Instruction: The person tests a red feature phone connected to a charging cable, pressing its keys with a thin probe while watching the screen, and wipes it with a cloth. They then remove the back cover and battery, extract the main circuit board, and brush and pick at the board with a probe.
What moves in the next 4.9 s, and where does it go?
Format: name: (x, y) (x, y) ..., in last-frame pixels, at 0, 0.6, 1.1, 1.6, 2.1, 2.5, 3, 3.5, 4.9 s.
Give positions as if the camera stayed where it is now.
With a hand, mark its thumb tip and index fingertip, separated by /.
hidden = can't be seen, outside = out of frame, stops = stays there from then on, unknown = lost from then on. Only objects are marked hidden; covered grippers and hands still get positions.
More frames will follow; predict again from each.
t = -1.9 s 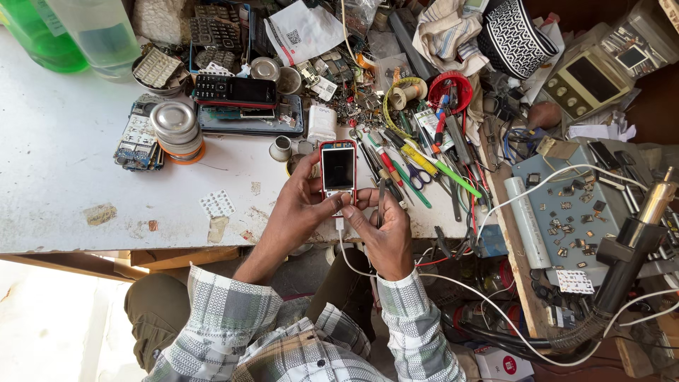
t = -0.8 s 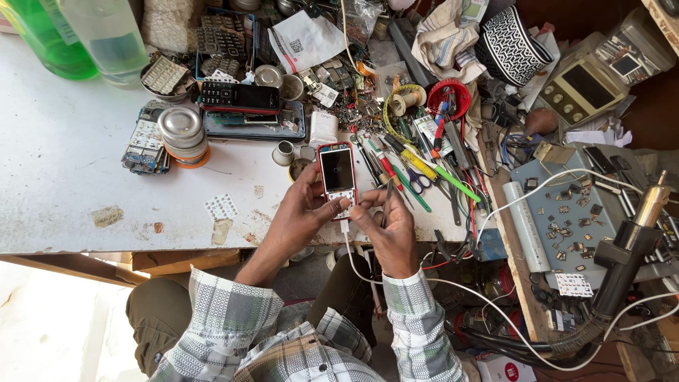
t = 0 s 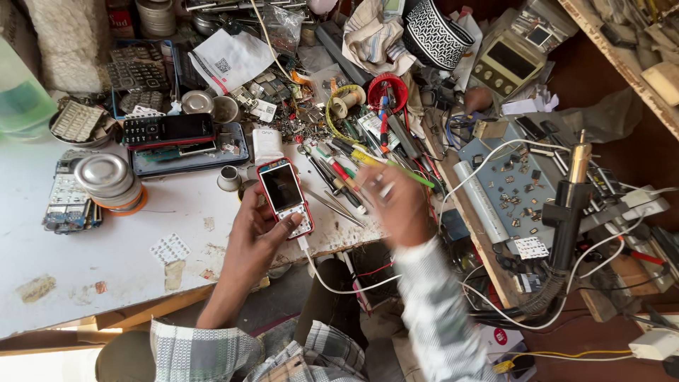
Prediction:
red feature phone: (284, 198) (288, 198) (291, 198) (293, 200) (286, 211) (287, 211) (305, 218) (300, 209) (298, 208)
white cloth with blue stripes: (376, 38) (367, 23) (422, 61) (455, 83) (385, 181) (389, 180) (343, 176) (333, 181) (335, 180)
left hand: (299, 217)/(282, 182) (298, 216)/(285, 181) (301, 219)/(287, 181) (303, 220)/(288, 180) (293, 233)/(279, 187) (293, 234)/(283, 188) (308, 243)/(306, 200) (300, 247)/(300, 195) (306, 244)/(300, 189)
right hand: (362, 178)/(363, 169) (361, 24)/(367, 20) (445, 24)/(451, 14) (513, 44)/(516, 53) (407, 229)/(406, 205) (360, 203)/(383, 202) (332, 249)/(332, 210) (331, 266)/(305, 220) (326, 267)/(307, 215)

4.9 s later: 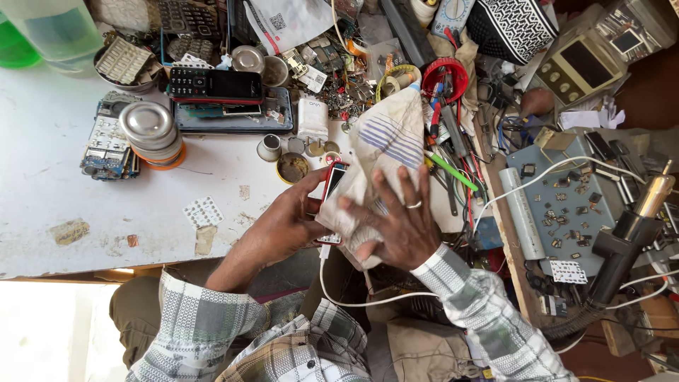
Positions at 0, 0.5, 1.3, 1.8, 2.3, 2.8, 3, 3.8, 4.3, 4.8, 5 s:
red feature phone: (333, 189) (332, 191) (333, 200) (330, 222) (328, 166) (330, 202) (328, 192) (333, 199) (329, 197) (328, 223) (328, 235)
right hand: (352, 255)/(341, 199) (349, 256)/(338, 199) (359, 243)/(350, 184) (354, 243)/(343, 180) (350, 255)/(332, 205) (356, 236)/(341, 181) (353, 257)/(336, 203) (352, 243)/(342, 180) (358, 245)/(344, 188) (349, 234)/(333, 179) (344, 237)/(329, 186)

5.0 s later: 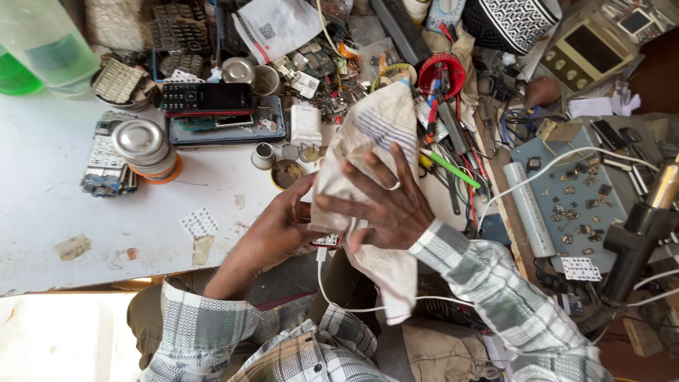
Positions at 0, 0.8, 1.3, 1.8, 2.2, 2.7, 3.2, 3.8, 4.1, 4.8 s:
red feature phone: (327, 240) (331, 203) (330, 202) (328, 198) (324, 197) stops
thin metal tweezers: hidden (373, 202) (373, 202) (374, 194) (404, 204) (389, 225) stops
white cloth with blue stripes: (369, 178) (453, 96) (441, 106) stops
right hand: (344, 241)/(327, 190) (525, 28)/(539, 22) (384, 200)/(388, 169) (382, 202)/(387, 182) (385, 209)/(383, 197) (362, 222)/(369, 212) (355, 221)/(365, 213) stops

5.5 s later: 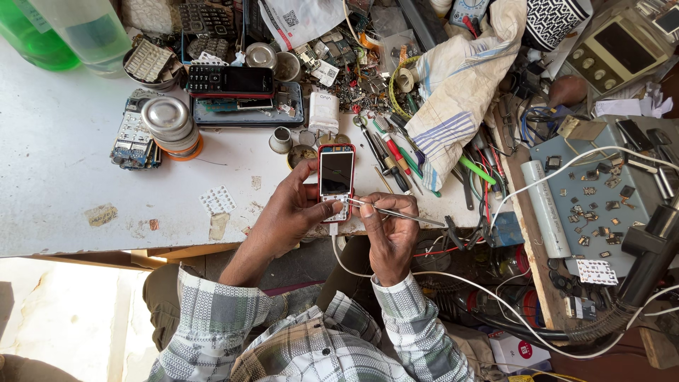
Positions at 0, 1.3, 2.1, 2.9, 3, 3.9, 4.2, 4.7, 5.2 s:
red feature phone: (336, 183) (337, 183) (339, 171) stops
thin metal tweezers: (397, 213) (426, 188) (416, 189) (391, 213) (391, 214) (388, 216) (382, 223) stops
left hand: (340, 204)/(336, 166) (340, 204)/(339, 168) (341, 197)/(334, 149) (332, 200)/(326, 145) stops
right hand: (367, 208)/(380, 202) (407, 181)/(418, 172) (397, 187)/(407, 177) (366, 205)/(377, 198) (364, 206)/(375, 200) (361, 208)/(371, 203) (354, 215)/(366, 209) stops

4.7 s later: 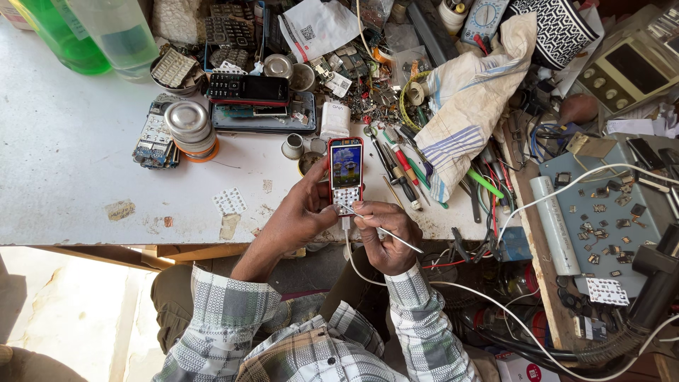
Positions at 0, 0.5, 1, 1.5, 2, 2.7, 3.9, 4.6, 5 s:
left hand: (340, 210)/(339, 152) (341, 211)/(338, 151) (340, 211)/(338, 152) (343, 208)/(339, 152) (341, 209)/(339, 154) (342, 195)/(340, 159) stops
right hand: (359, 220)/(370, 216) (360, 220)/(371, 216) (362, 221)/(373, 216) (368, 220)/(381, 217) (367, 217)/(378, 213) (373, 217)/(385, 212) (356, 220)/(371, 217) (365, 220)/(378, 215) (368, 219)/(381, 214)

